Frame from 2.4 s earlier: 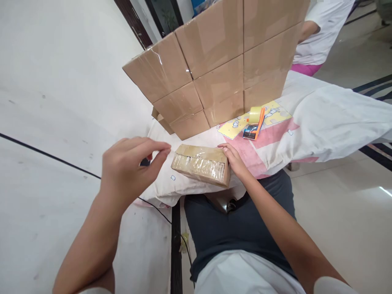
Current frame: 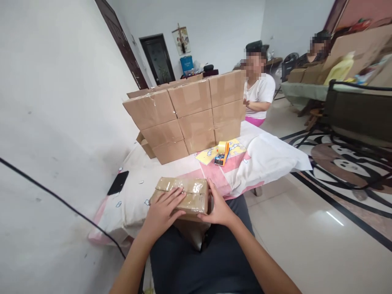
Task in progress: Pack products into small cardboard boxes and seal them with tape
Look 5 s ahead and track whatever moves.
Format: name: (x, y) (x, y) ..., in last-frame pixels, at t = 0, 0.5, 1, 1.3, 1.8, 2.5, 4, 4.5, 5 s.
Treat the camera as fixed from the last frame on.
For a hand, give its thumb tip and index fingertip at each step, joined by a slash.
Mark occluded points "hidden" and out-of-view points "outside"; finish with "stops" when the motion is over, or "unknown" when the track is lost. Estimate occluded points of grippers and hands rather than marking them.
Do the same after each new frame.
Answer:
taped small cardboard box: (182, 198) (245, 194) (272, 139) (249, 122) stops
small cardboard box with open flaps: (145, 145) (145, 145) (145, 145) (145, 145) (145, 145) (117, 155) (118, 164) (137, 170) (160, 177)
white and green drink carton: hidden hidden hidden hidden hidden hidden hidden (146, 169) (190, 170)
strip of clear tape: (184, 187) (245, 191) (276, 131) hidden hidden hidden hidden hidden hidden
left hand: (185, 210)/(187, 194) (238, 203)/(242, 194) (199, 185)/(202, 187) (201, 187)/(204, 189) (136, 162)/(129, 161) (104, 158)/(109, 159) (95, 167)/(107, 162) unknown
right hand: (199, 217)/(209, 178) (266, 219)/(295, 189) (263, 144)/(292, 134) (242, 135)/(256, 128) (172, 151)/(173, 153) (149, 166)/(150, 165) unknown

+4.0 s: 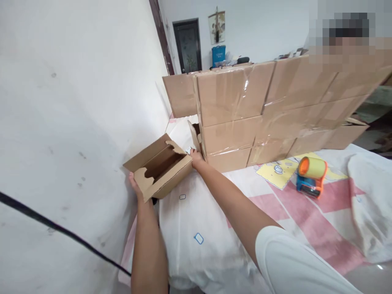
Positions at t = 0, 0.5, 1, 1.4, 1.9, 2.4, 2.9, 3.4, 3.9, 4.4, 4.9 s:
small cardboard box with open flaps: (160, 169) (191, 186) (235, 210) (252, 216) (242, 214) (247, 209) (263, 210) (281, 199) (270, 206) (269, 202) (271, 196)
white and green drink carton: hidden (200, 183) (282, 205) (289, 206) (313, 228) (313, 197) (250, 235) (260, 220) (250, 203) (250, 205) (267, 206)

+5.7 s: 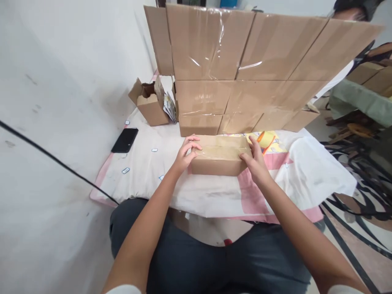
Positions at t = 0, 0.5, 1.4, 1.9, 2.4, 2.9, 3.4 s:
small cardboard box with open flaps: (219, 155) (225, 151) (228, 147) (227, 152) stops
orange and blue tape dispenser with roll: (264, 142) (264, 142) (255, 145) (261, 161) (262, 174) (272, 162) (272, 162)
left hand: (197, 152)/(199, 148) (196, 151)/(203, 149) (211, 168)/(221, 155) (236, 191)/(239, 194) (263, 185)/(263, 188) (279, 214)/(278, 228) (259, 220)/(257, 236)
right hand: (240, 153)/(248, 136) (255, 151)/(258, 139) (254, 144)/(254, 143) (260, 157)/(259, 154) (271, 171)/(262, 179) (290, 153)/(274, 155) (281, 154)/(276, 156)

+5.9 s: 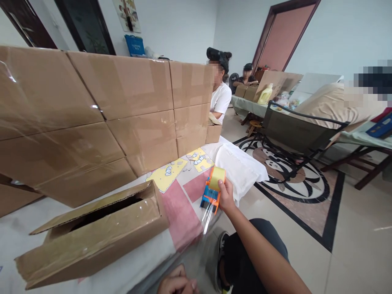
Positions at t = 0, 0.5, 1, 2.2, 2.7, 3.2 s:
orange and blue tape dispenser with roll: (213, 189) (213, 189) (215, 186) (220, 187) (213, 184) (215, 178)
strip of clear tape: (205, 233) (202, 238) (204, 240) (211, 249) (199, 239) (193, 240)
right hand: (219, 179)/(212, 179) (219, 180)/(212, 179) (218, 181)/(212, 180) (236, 172)/(223, 181) (226, 170)/(217, 173) (215, 172)/(212, 174)

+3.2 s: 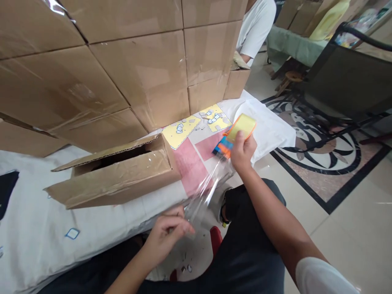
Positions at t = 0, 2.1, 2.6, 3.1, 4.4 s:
orange and blue tape dispenser with roll: (235, 136) (227, 153) (224, 152) (220, 150) hidden
strip of clear tape: (205, 193) (212, 191) (206, 195) (198, 199) outside
left hand: (190, 222)/(194, 235) (190, 208)/(194, 210) unknown

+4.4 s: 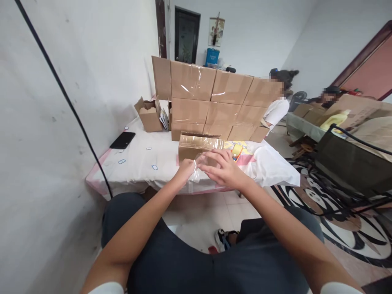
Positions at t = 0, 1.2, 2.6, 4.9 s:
strip of clear tape: (198, 163) (227, 171) (197, 141) (200, 144)
left hand: (203, 154)/(199, 171) (229, 214)/(224, 215) (185, 149)/(190, 137) (196, 147)/(195, 153)
right hand: (209, 171)/(199, 167) (232, 137)/(232, 141) (207, 139)/(221, 117) unknown

